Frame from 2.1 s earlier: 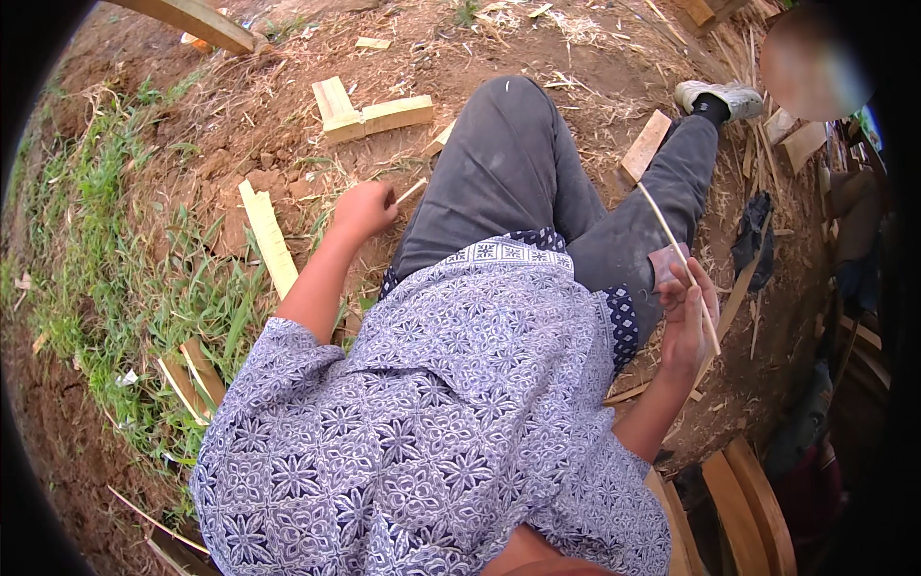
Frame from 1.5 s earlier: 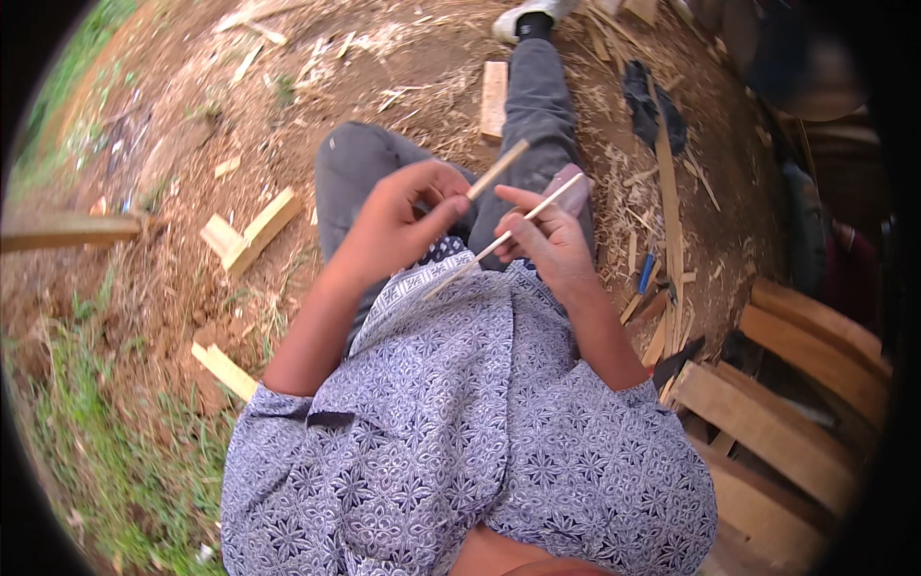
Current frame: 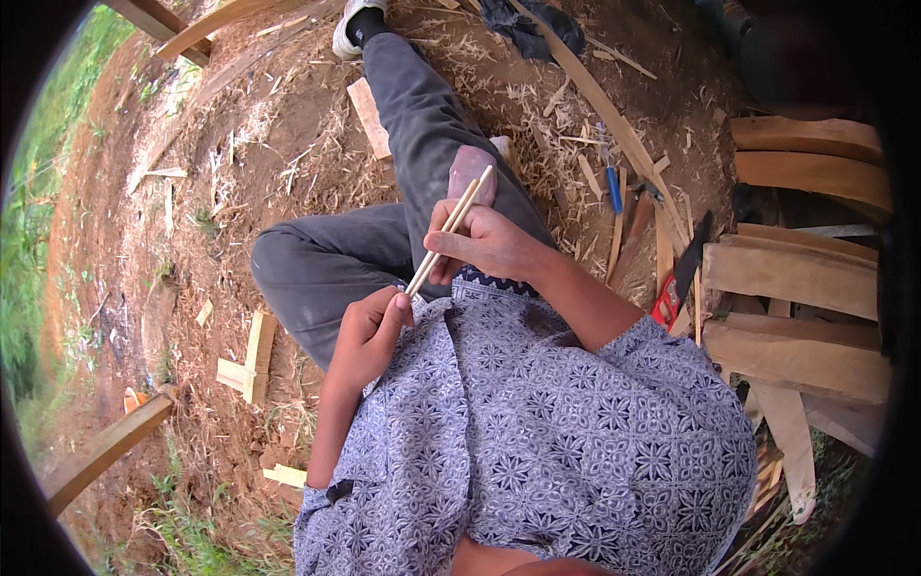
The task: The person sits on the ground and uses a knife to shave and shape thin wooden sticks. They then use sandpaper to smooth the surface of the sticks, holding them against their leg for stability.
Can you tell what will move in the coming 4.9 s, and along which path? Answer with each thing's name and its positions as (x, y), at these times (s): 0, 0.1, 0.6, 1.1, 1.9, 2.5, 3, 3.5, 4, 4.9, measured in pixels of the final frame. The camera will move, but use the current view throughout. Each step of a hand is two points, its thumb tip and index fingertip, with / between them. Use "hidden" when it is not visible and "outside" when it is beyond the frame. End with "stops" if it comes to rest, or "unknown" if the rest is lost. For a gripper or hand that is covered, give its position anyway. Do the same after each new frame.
thin wooden stick: (452, 230) (454, 230) (496, 209) (475, 232) (500, 247) (486, 253) (483, 236) (477, 225) (490, 186) (507, 170)
thin wooden stick: (440, 238) (445, 237) (489, 212) (470, 232) (496, 243) (480, 250) (478, 234) (472, 223) (343, 222) (336, 395)
left hand: (405, 294)/(407, 324) (408, 291)/(407, 325) (446, 253)/(449, 280) (416, 244)/(436, 266) (453, 288)/(441, 298) (440, 287)/(438, 292) (442, 271)/(440, 273) (434, 261)/(434, 268) (346, 242)/(355, 234) (311, 337)/(302, 343)
right hand: (427, 239)/(434, 243) (430, 238)/(437, 245) (479, 208)/(484, 220) (463, 229)/(462, 236) (520, 212)/(511, 218) (511, 226)/(506, 239) (511, 203)/(513, 221) (502, 199)/(498, 210) (557, 176)/(558, 177) (547, 201)/(543, 202)

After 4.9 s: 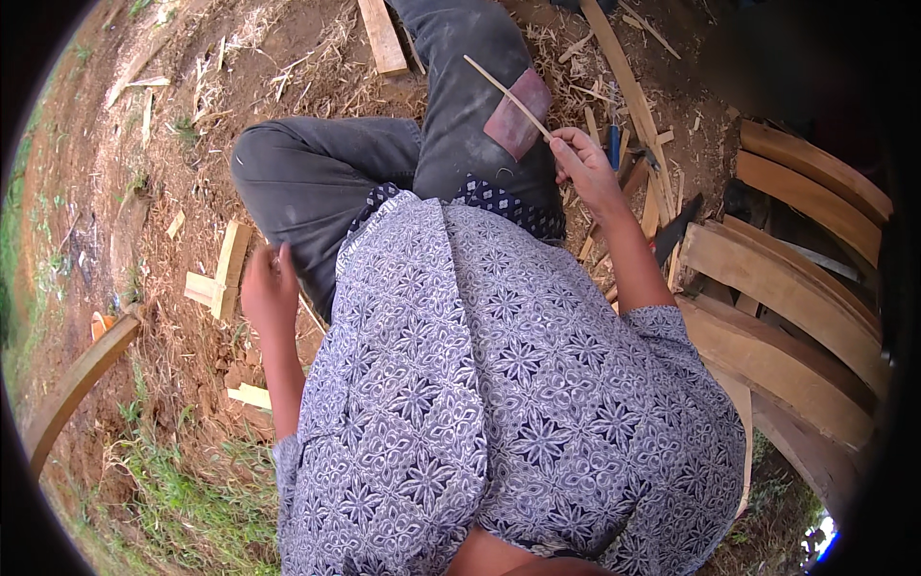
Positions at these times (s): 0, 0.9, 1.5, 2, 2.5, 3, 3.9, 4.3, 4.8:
thin wooden stick: (518, 104) (553, 129) (549, 127) (601, 105) (557, 167) (553, 159) (539, 146) (515, 135) (522, 136)
left hand: (289, 248)/(279, 254) (492, 172)/(528, 151) (495, 175)/(530, 150) (498, 171)/(531, 144) (500, 141)/(524, 77) (499, 148)/(525, 80) (501, 141)/(524, 80) (492, 141)/(522, 77) (506, 143)/(530, 82)
right hand: (554, 142)/(548, 143) (549, 133)/(549, 140) (542, 121)/(554, 149) (599, 105)/(584, 123) (572, 180)/(561, 169) (568, 161)/(586, 183) (585, 159)/(592, 164) (523, 140)/(543, 144) (521, 139)/(543, 145)

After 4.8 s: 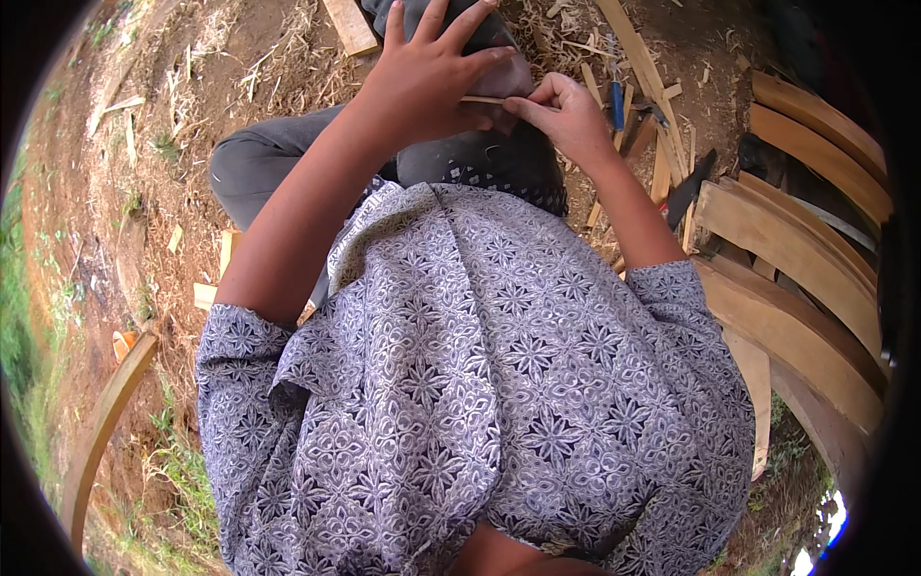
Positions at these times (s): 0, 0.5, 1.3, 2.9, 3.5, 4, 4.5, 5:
thin wooden stick: (512, 102) (496, 79) (526, 102) (504, 105) (527, 84) (537, 103) (514, 117) (541, 113)
reddish sandpaper piece: (502, 88) (497, 108) (498, 85) (485, 83) (489, 76) (497, 87) stops
left hand: (493, 116)/(511, 47) (506, 84)/(498, 67) (490, 125)/(501, 57) (476, 118)/(478, 44) (470, 102)/(478, 43) (475, 112)/(487, 53) (476, 119)/(489, 57) (473, 122)/(483, 60)
right hand: (511, 106)/(537, 110) (537, 80)/(521, 58) (533, 109)/(556, 142) (512, 108)/(554, 113) (539, 92)/(551, 98) (560, 109)/(578, 117) (536, 119)/(558, 122) (563, 115)/(584, 122)

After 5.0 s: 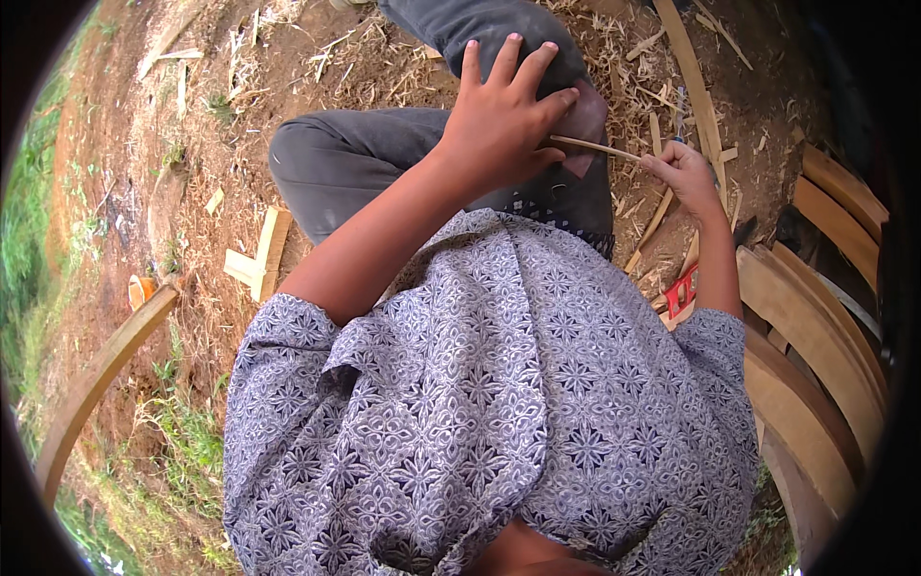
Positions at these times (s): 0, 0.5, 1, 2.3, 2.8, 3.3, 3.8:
thin wooden stick: (607, 150) (576, 150) (610, 145) (599, 137) (572, 153) (587, 143) (576, 145)
reddish sandpaper piece: (580, 127) (573, 125) (577, 127) (574, 131) (570, 130) (565, 126) (560, 122)
right hand: (627, 156)/(644, 166) (595, 153)/(614, 160) (637, 154)/(649, 164) (623, 148)/(636, 160) (608, 156)/(623, 167) (623, 156)/(641, 170) (611, 152)/(626, 163)

